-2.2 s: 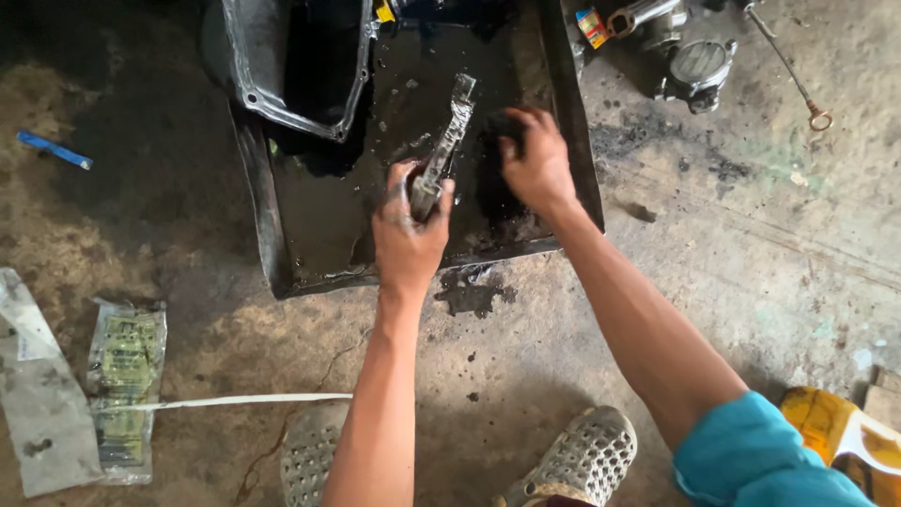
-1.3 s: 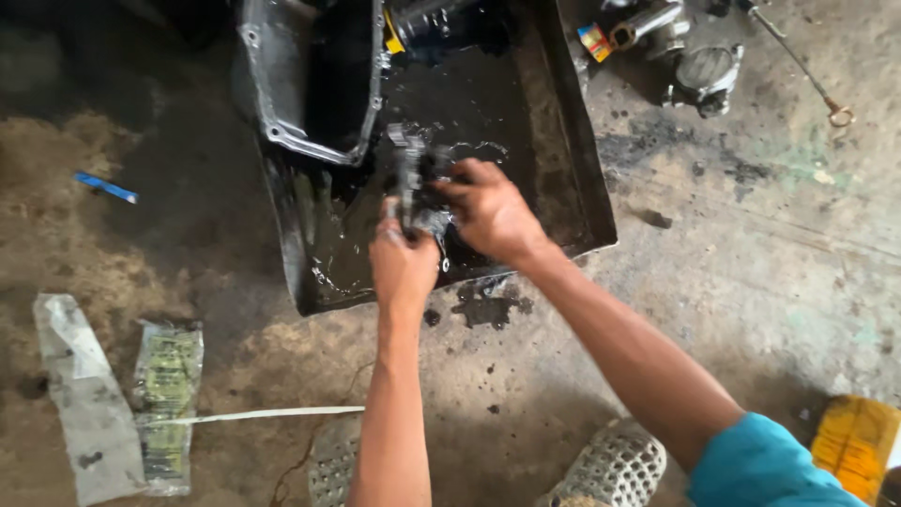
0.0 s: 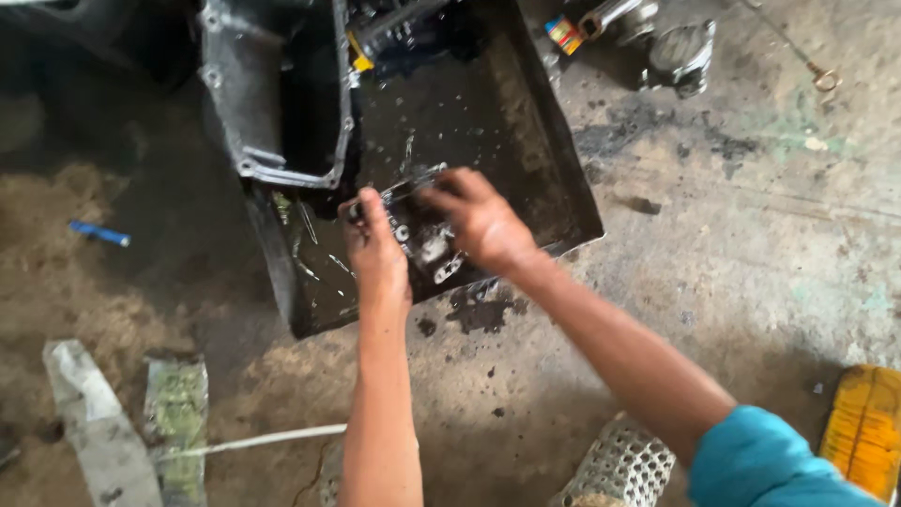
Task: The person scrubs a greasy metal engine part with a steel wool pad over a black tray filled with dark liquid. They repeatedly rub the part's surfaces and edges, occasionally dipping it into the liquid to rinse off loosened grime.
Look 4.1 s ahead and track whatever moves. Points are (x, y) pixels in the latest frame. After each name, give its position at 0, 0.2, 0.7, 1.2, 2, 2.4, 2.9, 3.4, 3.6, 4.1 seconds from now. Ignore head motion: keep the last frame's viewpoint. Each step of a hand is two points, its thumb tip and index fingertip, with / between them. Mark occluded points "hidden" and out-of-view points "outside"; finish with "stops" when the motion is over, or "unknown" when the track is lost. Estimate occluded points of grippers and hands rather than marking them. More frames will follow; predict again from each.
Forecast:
greasy metal engine bracket: (408, 223) (406, 201) (403, 192) (395, 185) (420, 197) (409, 208) (416, 211) (416, 194) (429, 205) (423, 244)
dark steel wool pad: (434, 194) (477, 168) (437, 159) (436, 184) (449, 164) (413, 200) (433, 190) (507, 191) (519, 172) (435, 193)
left hand: (363, 190)/(376, 197) (386, 194)/(387, 191) (383, 196)/(375, 174) (392, 193)/(384, 169) (433, 210)/(428, 210) (431, 211)/(427, 199) (428, 225)/(401, 195) (386, 220)/(383, 185) (385, 179)/(396, 194) (400, 175)/(378, 164)
right hand: (457, 228)/(423, 188) (492, 195)/(475, 159) (435, 171)/(445, 143) (431, 194)/(430, 167) (472, 184)/(443, 151) (455, 211)/(406, 183) (462, 201)/(421, 177) (527, 197)/(507, 165) (516, 184)/(514, 164) (444, 212)/(431, 184)

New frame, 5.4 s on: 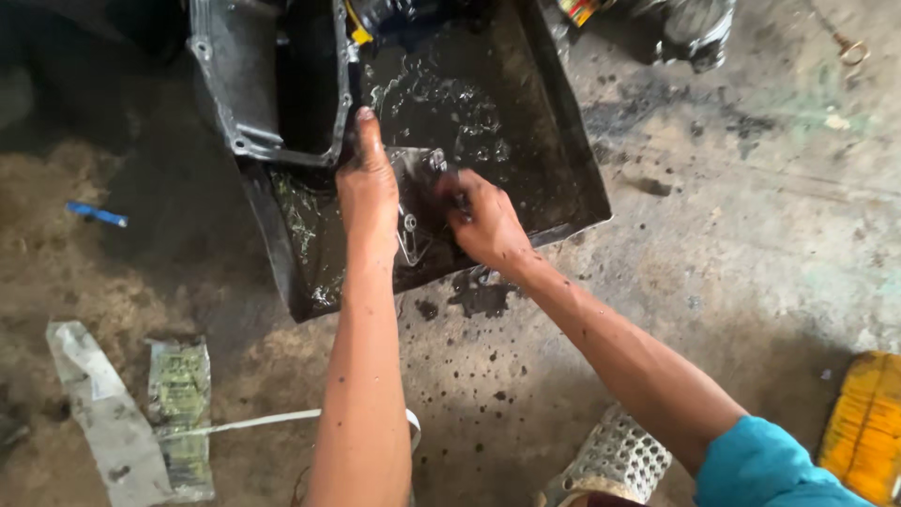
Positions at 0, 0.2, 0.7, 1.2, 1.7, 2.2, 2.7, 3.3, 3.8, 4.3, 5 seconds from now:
greasy metal engine bracket: (417, 197) (410, 206) (421, 191) (408, 164) (412, 168) (381, 160) (382, 173) (391, 174) (402, 172) (406, 168) (404, 221)
dark steel wool pad: (448, 193) (411, 173) (445, 108) (432, 141) (472, 153) (415, 164) (408, 171) (440, 172) (435, 202) (433, 194) (412, 193)
left hand: (366, 112)/(391, 178) (363, 116)/(391, 166) (381, 103)/(384, 174) (393, 127)/(406, 143) (401, 124)/(383, 123) (389, 154)/(360, 152) (379, 146)/(368, 141) (380, 141)/(353, 142) (385, 136)/(364, 137) (399, 133)/(366, 132) (380, 159)/(373, 156)
right hand: (454, 215)/(438, 192) (418, 207)/(404, 171) (464, 154)/(446, 115) (442, 165)/(433, 117) (497, 185)/(477, 152) (434, 205)/(414, 153) (430, 207)/(400, 169) (435, 211)/(420, 181) (433, 226)/(425, 198) (433, 216)/(427, 192) (433, 216)/(407, 193)

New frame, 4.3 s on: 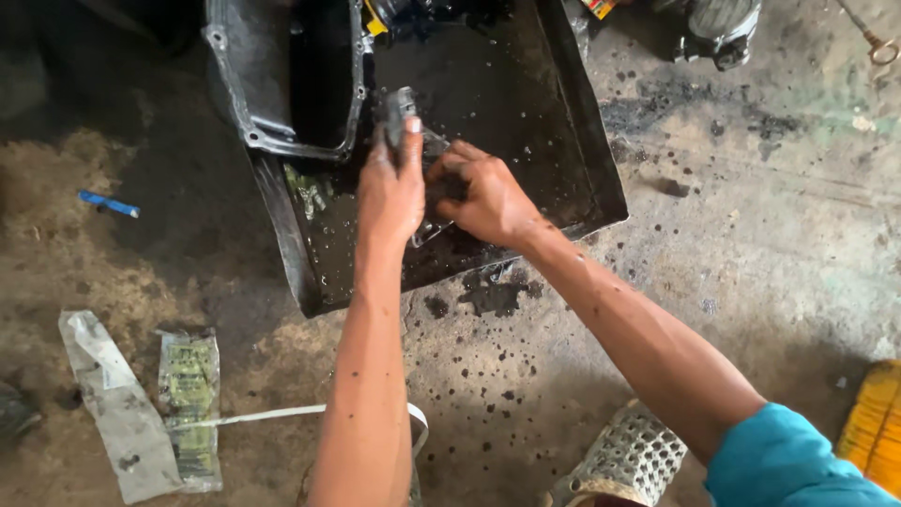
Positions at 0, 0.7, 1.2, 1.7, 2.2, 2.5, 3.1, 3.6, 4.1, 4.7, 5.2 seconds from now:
greasy metal engine bracket: (420, 158) (416, 212) (417, 189) (421, 187) (419, 163) (420, 169) (416, 191) (421, 184) (425, 179) (424, 177) (434, 157)
dark steel wool pad: (446, 184) (425, 183) (427, 173) (451, 188) (416, 175) (497, 159) (429, 170) (452, 162) (457, 153) (456, 147) (522, 138)
left hand: (414, 122)/(380, 121) (394, 147)/(387, 145) (363, 143)/(359, 135) (369, 139)/(381, 149) (382, 129)/(388, 156) (439, 160)/(402, 166) (431, 195)/(424, 166) (426, 203)/(407, 163) (427, 197)/(416, 162) (424, 194)/(415, 165) (450, 183)/(419, 154)
right hand: (445, 207)/(439, 182) (445, 207)/(420, 183) (444, 204)/(435, 182) (468, 209)/(440, 182) (439, 213)/(411, 180) (505, 170)/(491, 138) (436, 179)/(428, 143) (460, 161)/(444, 140) (453, 155)/(438, 142) (460, 156)/(443, 138) (521, 133)/(520, 125)

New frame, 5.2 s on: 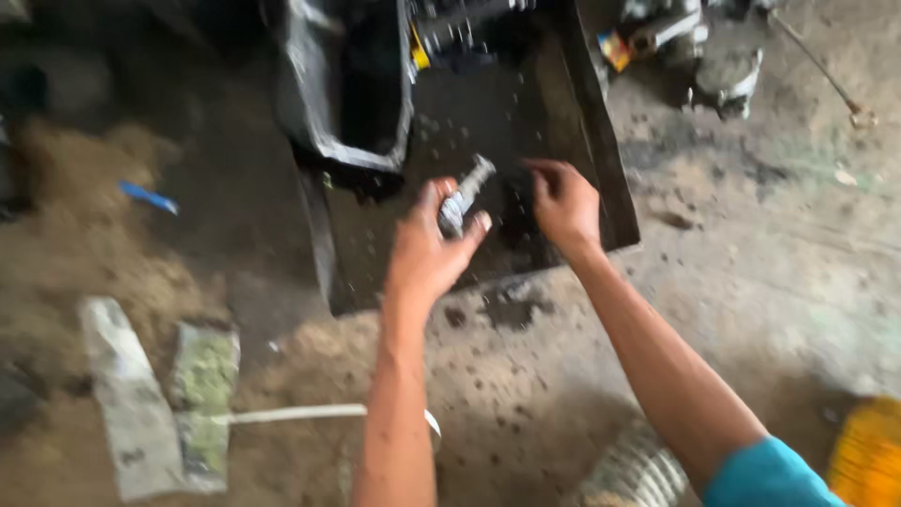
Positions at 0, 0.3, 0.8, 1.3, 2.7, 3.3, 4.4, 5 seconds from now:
dark steel wool pad: (535, 186) (497, 196) (493, 208) (486, 180) (483, 212) (493, 201) (497, 181) (517, 213)
left hand: (477, 222)/(449, 193) (456, 212)/(451, 201) (455, 220)/(431, 167) (472, 214)/(464, 196) (473, 225)/(465, 188) (479, 217)/(473, 216) (480, 221)/(471, 193) (486, 187)/(444, 154)
right hand: (535, 181)/(533, 174) (487, 192)/(479, 175) (487, 205)/(471, 181) (464, 187)/(462, 176) (476, 204)/(472, 193) (487, 186)/(488, 179) (483, 174)/(483, 167) (501, 208)/(505, 196)

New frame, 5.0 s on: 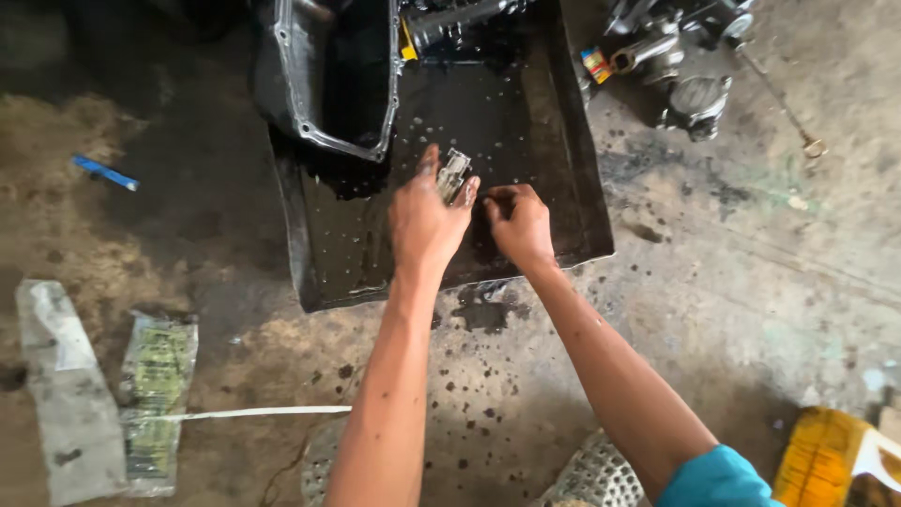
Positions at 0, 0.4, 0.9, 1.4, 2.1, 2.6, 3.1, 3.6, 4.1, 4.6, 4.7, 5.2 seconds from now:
greasy metal engine bracket: (452, 175) (446, 179) (430, 201) (436, 197) (441, 193) (443, 199) (447, 191) (451, 190) (431, 194) (437, 202) stops
dark steel wool pad: (500, 207) (508, 200) (474, 205) (511, 167) (492, 175) stops
small dark scraper blade: hidden hidden hidden hidden hidden (501, 228) (487, 215) (493, 219) (532, 203) (520, 196) (523, 196) (516, 194)
left hand: (472, 179)/(431, 144) (457, 189)/(441, 154) (446, 217)/(426, 194) (439, 208)/(421, 189) (441, 221)/(433, 187) (442, 232)/(436, 209) (465, 231)/(443, 201) (483, 228)/(448, 205) (487, 212)/(453, 180) (518, 253)/(491, 191) (511, 232)/(485, 181) (501, 233)/(483, 175)
right hand: (484, 202)/(488, 190) (491, 194)/(492, 183) (458, 195)/(449, 185) (496, 150)/(495, 145) (499, 334)/(499, 315) (504, 236)/(500, 250) (468, 221)/(486, 239) (472, 216)/(490, 243) (528, 189)/(522, 208) (527, 200)/(526, 207) (528, 199)/(529, 208) (509, 197)/(526, 216)

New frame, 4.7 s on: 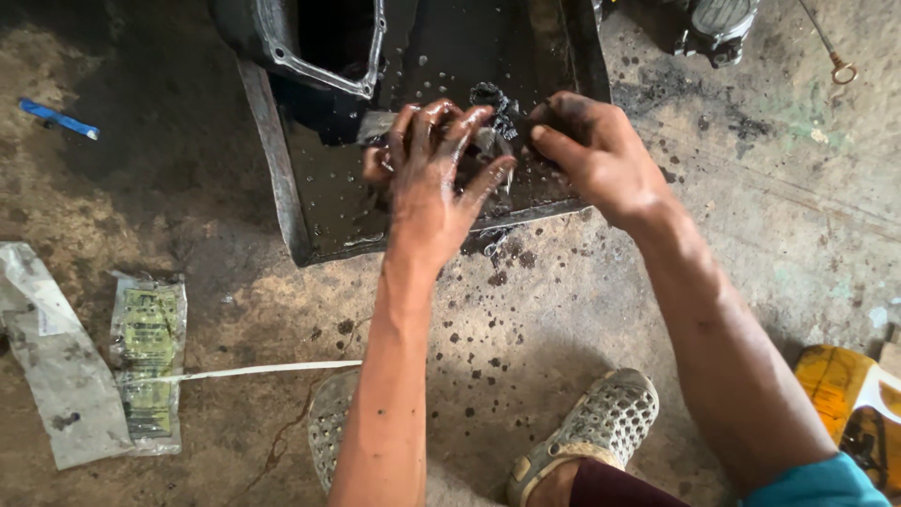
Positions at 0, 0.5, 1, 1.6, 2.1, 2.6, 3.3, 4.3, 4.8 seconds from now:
greasy metal engine bracket: (434, 145) (435, 143) (437, 158) (441, 159) (442, 156) (451, 155) (455, 151) (466, 127) (466, 144)
small dark scraper blade: (531, 131) (521, 129) (527, 130) (532, 151) (539, 135) (540, 147) (544, 148) (547, 126) (511, 131)
left hand: (515, 174)/(486, 114) (505, 175)/(485, 106) (507, 176)/(491, 115) (505, 179)/(502, 132) (510, 184)/(506, 141) (518, 186)/(512, 136) (522, 185)/(518, 137) (477, 170)/(454, 72) (490, 148)/(455, 97)
right hand: (537, 134)/(536, 146) (514, 133)/(532, 156) (520, 130)/(539, 144) (529, 152)/(538, 156) (534, 134)/(554, 147) (536, 154)/(565, 150) (542, 157)/(551, 147) (525, 132)/(551, 94) (497, 125)/(507, 114)

